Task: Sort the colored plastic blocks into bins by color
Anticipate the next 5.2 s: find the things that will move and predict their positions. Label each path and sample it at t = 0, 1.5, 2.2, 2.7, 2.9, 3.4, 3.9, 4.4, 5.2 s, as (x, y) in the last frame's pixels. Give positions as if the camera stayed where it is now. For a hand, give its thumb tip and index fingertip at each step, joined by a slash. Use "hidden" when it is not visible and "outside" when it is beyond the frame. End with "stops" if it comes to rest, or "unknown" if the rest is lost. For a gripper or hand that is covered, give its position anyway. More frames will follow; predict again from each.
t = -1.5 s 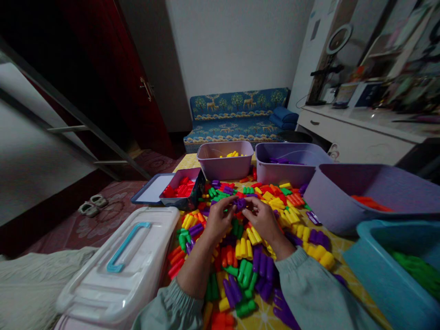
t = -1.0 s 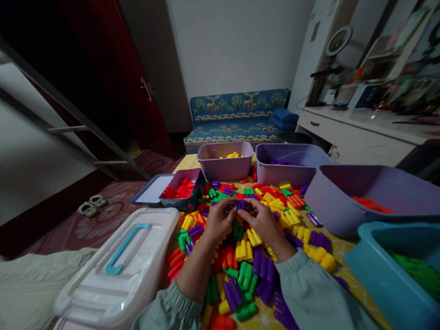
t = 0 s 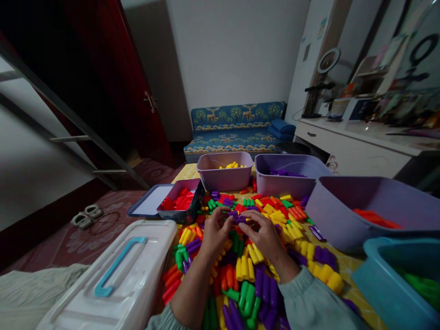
purple block piece: (237, 219) (238, 217) (238, 215) (235, 213) (237, 215) (253, 204) hidden hidden hidden
left hand: (235, 216)/(232, 213) (238, 221)/(233, 215) (239, 220)/(233, 212) (236, 217)/(233, 207) (237, 218)/(233, 206) (239, 224)/(239, 215) (238, 225)/(240, 219) (229, 219)/(234, 215) (237, 219)/(238, 213)
right hand: (241, 224)/(239, 219) (241, 221)/(238, 217) (242, 221)/(239, 214) (244, 221)/(242, 213) (241, 219)/(241, 214) (252, 207)/(252, 204) (275, 173)/(277, 174) (244, 230)/(240, 219) (237, 223)/(237, 221)

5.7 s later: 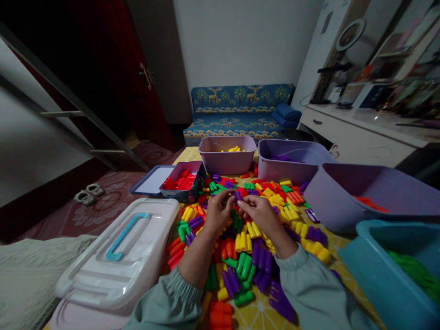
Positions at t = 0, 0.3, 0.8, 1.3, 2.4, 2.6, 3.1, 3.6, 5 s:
purple block piece: (238, 196) (239, 201) (284, 148) hidden hidden hidden hidden hidden hidden
pile of mixed colored blocks: (248, 235) (248, 235) (248, 235) (248, 235) (248, 235) (248, 235) (245, 233) (253, 229) (258, 233)
left hand: (236, 197)/(237, 192) (237, 198)/(238, 193) (234, 201)/(237, 194) (234, 201)/(238, 198) (229, 192)/(235, 188) (215, 192)/(217, 181) (201, 276)/(184, 247) (238, 246)/(225, 219) outside/(232, 266)
right hand: (238, 202)/(240, 209) (239, 206)/(245, 215) (278, 148)/(276, 156) (271, 191)/(272, 186) (246, 216)/(247, 201) (245, 216)/(247, 200) (246, 216)/(247, 201) (249, 211)/(252, 198) (253, 210)/(256, 199)

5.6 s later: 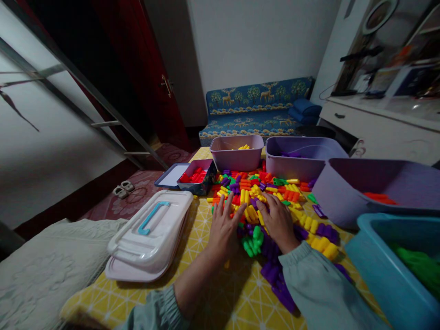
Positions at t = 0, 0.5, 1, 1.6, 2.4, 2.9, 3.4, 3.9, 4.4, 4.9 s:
pile of mixed colored blocks: (265, 214) (265, 215) (265, 215) (266, 218) (263, 215) (261, 215) (259, 213) (253, 210) (255, 209) (255, 204)
left hand: (235, 231)/(246, 205) (246, 197)/(234, 180) (246, 202)/(238, 189) (244, 201)/(238, 189) (245, 197)/(238, 190) (244, 198)/(238, 191) (244, 198)/(238, 191) (244, 199)/(238, 192) (242, 198)/(238, 192) (240, 192)/(236, 180)
right hand: (258, 202)/(261, 193) (260, 201)/(263, 192) (289, 222)/(295, 205) (298, 228)/(312, 215) (291, 216)/(301, 206) (296, 209)/(299, 205) (283, 211)/(289, 200) (268, 229)/(278, 198) (264, 264)/(264, 228) (258, 200)/(268, 187)

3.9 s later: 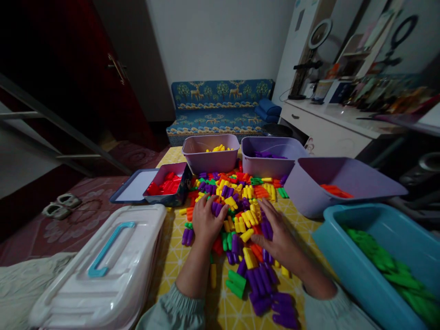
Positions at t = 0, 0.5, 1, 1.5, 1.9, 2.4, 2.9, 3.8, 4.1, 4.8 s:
left hand: (226, 206)/(218, 198) (224, 205)/(218, 198) (222, 200)/(216, 187) (224, 176)/(218, 174) (228, 189)/(225, 182) (232, 203)/(224, 187) (214, 198)/(218, 184) (223, 201)/(224, 194) (228, 203)/(226, 193) (223, 198)/(219, 190)
right hand: (253, 236)/(259, 202) (251, 270)/(248, 235) (240, 205)/(247, 190) (240, 206)/(247, 195) (239, 207)/(246, 196) (244, 205)/(246, 195) (245, 205)/(247, 197) (244, 204)/(246, 190) (239, 206)/(234, 199) (243, 202)/(243, 194)

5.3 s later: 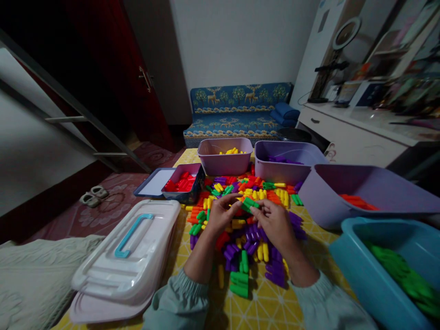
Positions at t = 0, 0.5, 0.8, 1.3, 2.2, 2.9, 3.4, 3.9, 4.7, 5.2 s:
green block piece: (250, 205) (407, 202) hidden hidden hidden hidden hidden hidden hidden hidden
purple block piece: hidden hidden hidden hidden (242, 210) (259, 186) hidden hidden hidden hidden
orange block piece: hidden hidden hidden hidden hidden hidden (247, 212) (240, 202) (250, 197) (349, 177)
left hand: (242, 203)/(243, 198) (243, 206)/(244, 203) (243, 205)/(243, 203) (257, 236)/(263, 225) (240, 203)/(239, 198) (244, 210)/(243, 201) (246, 214)/(243, 210) (245, 215)/(237, 196) (239, 208)/(239, 195) (241, 209)/(242, 204)
right hand: (251, 207)/(253, 208) (390, 201)/(376, 192) outside/(405, 201) (287, 192)/(272, 193) (249, 209)/(246, 204) (260, 185)/(262, 182) (255, 171)/(256, 169) (249, 203)/(243, 199) (254, 199)/(256, 197) (337, 179)/(331, 177)

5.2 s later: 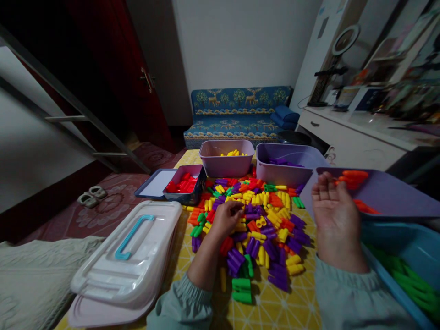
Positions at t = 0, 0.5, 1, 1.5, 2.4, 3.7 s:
orange block piece: (352, 180) (361, 185) (362, 186) hidden hidden hidden
yellow block piece: (240, 225) (240, 225) (240, 225) (238, 221) (222, 153) hidden
left hand: (243, 211)/(244, 206) (243, 211)/(244, 206) (240, 210)/(243, 206) (239, 227)/(242, 217) (223, 152)/(222, 151) (231, 205)/(231, 197)
right hand: (339, 181)/(334, 179) (346, 184)/(341, 178) (348, 184)/(341, 181) (264, 192)/(263, 193) (256, 201)/(254, 199) (252, 204)/(250, 197)

